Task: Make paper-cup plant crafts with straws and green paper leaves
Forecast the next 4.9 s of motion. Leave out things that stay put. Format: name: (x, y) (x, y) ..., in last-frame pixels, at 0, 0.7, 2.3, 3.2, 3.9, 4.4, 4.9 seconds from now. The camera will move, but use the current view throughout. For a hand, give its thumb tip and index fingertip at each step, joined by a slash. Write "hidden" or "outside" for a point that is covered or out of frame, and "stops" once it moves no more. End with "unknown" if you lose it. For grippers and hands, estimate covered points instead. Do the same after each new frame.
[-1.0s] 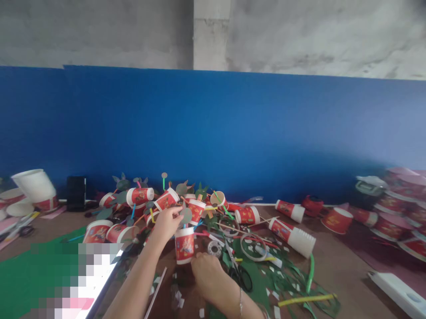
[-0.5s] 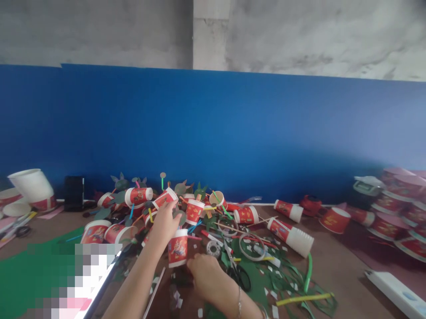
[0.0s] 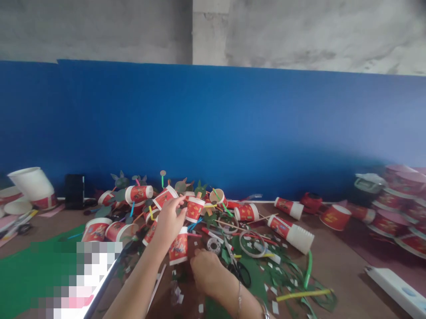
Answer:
left hand: (184, 208)/(186, 197) (195, 234)/(209, 221) (206, 225)/(209, 226) (215, 228)/(218, 227) (214, 226)/(217, 233) (213, 226)/(215, 231) (214, 224)/(217, 228)
right hand: (197, 279)/(195, 272) (208, 256)/(204, 257) unknown

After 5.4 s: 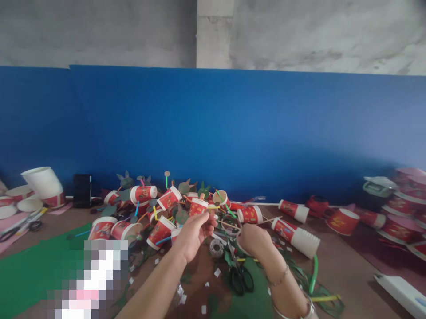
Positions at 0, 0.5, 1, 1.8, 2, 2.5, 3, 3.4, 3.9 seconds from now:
small green paper leaf cutout: (212, 215) (215, 216) (214, 216) (218, 217) (218, 215) (218, 216) (220, 221) (220, 222) (218, 218)
left hand: (211, 212)/(214, 218) (214, 214)/(218, 219) (210, 209)/(216, 220) (215, 224)/(216, 222) (217, 224)/(215, 219) (220, 226)/(216, 213) (223, 233)/(219, 217) (222, 234)/(221, 219) (226, 234)/(222, 212)
right hand: (241, 233)/(238, 237) (217, 217)/(220, 221) (221, 221)/(221, 226) (221, 219)/(225, 210) (222, 217)/(226, 208) (223, 212)/(225, 217) (221, 217)/(222, 221) (221, 217)/(225, 222) (223, 212)/(226, 212)

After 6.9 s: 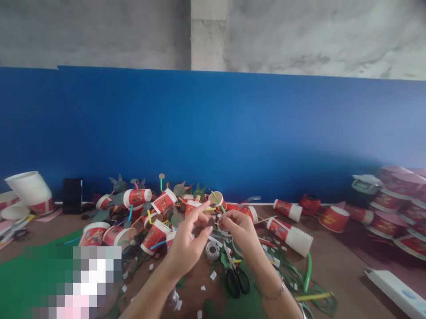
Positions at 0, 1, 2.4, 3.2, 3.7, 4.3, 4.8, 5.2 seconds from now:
small green paper leaf cutout: (219, 214) (202, 212) (212, 224) (208, 221) (209, 220) (212, 227) (215, 218) (211, 223)
left hand: (210, 226)/(208, 201) (206, 218)/(204, 201) (214, 229)/(215, 222) (212, 229)/(209, 216) (211, 225)/(207, 216) (216, 233)/(213, 222) (212, 222)/(211, 222) (210, 224)/(207, 233)
right hand: (221, 218)/(220, 222) (217, 217)/(217, 224) (217, 231)/(217, 235) (214, 226)/(210, 222) (213, 225)/(214, 225) (217, 229)/(218, 233) (216, 220)/(219, 229) (214, 222)/(214, 225)

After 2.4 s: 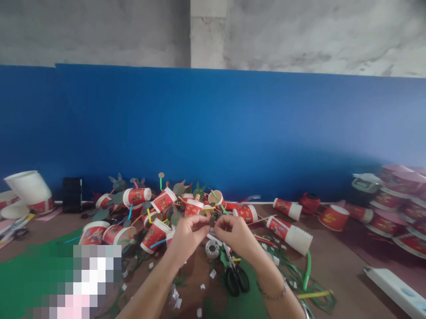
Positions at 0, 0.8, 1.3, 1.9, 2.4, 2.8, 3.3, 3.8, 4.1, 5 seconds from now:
left hand: (214, 228)/(215, 221) (212, 228)/(208, 215) (210, 224)/(206, 215) (215, 232)/(212, 221) (211, 221)/(210, 221) (210, 222)/(207, 232) (208, 220)/(207, 230) (208, 222)/(207, 230) (209, 222)/(210, 230) (206, 218)/(204, 225)
right hand: (216, 230)/(216, 234) (214, 225)/(210, 221) (212, 224)/(214, 224) (217, 228)/(217, 232) (215, 219)/(219, 228) (214, 221)/(214, 224) (214, 223)/(211, 229) (215, 222)/(211, 229) (216, 223)/(211, 227) (218, 224)/(218, 230)

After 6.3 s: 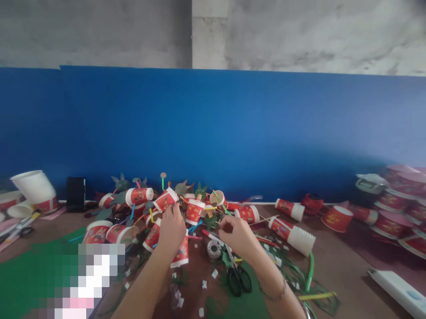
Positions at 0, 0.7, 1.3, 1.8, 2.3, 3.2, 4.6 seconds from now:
red paper cup with straws and a round green cutout: (180, 253) (197, 262) (211, 277) (210, 277) (210, 277) (212, 282) (213, 270)
left hand: (177, 217)/(179, 205) (194, 223)/(195, 208) (211, 232)/(209, 217) (211, 232)/(209, 217) (212, 232)/(209, 217) (215, 236)/(212, 239) (209, 224)/(206, 227)
right hand: (223, 233)/(222, 234) (221, 224)/(221, 225) (216, 223)/(217, 224) (217, 224)/(217, 225) (217, 225)/(217, 225) (218, 234)/(220, 224) (214, 234)/(213, 235)

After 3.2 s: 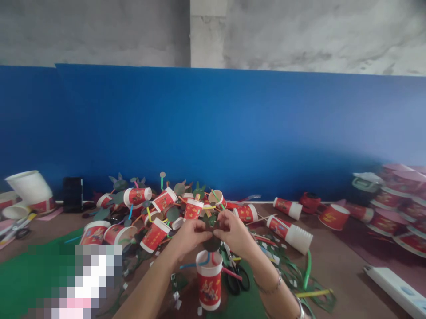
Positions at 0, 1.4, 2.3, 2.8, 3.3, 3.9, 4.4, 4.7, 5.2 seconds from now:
red paper cup with straws and a round green cutout: (210, 281) (210, 269) (223, 249) (222, 243) (225, 251) (220, 241) (222, 252) stops
small green paper leaf cutout: (212, 225) (208, 220) (218, 199) (224, 196) (220, 202) (230, 193) (218, 204) (221, 201) (217, 202)
left hand: (213, 235)/(211, 238) (207, 224)/(204, 226) (212, 239)/(211, 225) (206, 232)/(210, 230) (205, 239)/(213, 235) (204, 210)/(208, 210) (212, 222)/(216, 230) (211, 217)/(215, 227) (214, 220)/(214, 225)
right hand: (217, 233)/(218, 223) (212, 233)/(211, 235) (216, 242)/(222, 237) (216, 234)/(222, 234) (221, 244)/(225, 240) (221, 229)/(219, 226) (219, 242)/(214, 231) (217, 235)/(219, 232) (217, 244)/(216, 228)

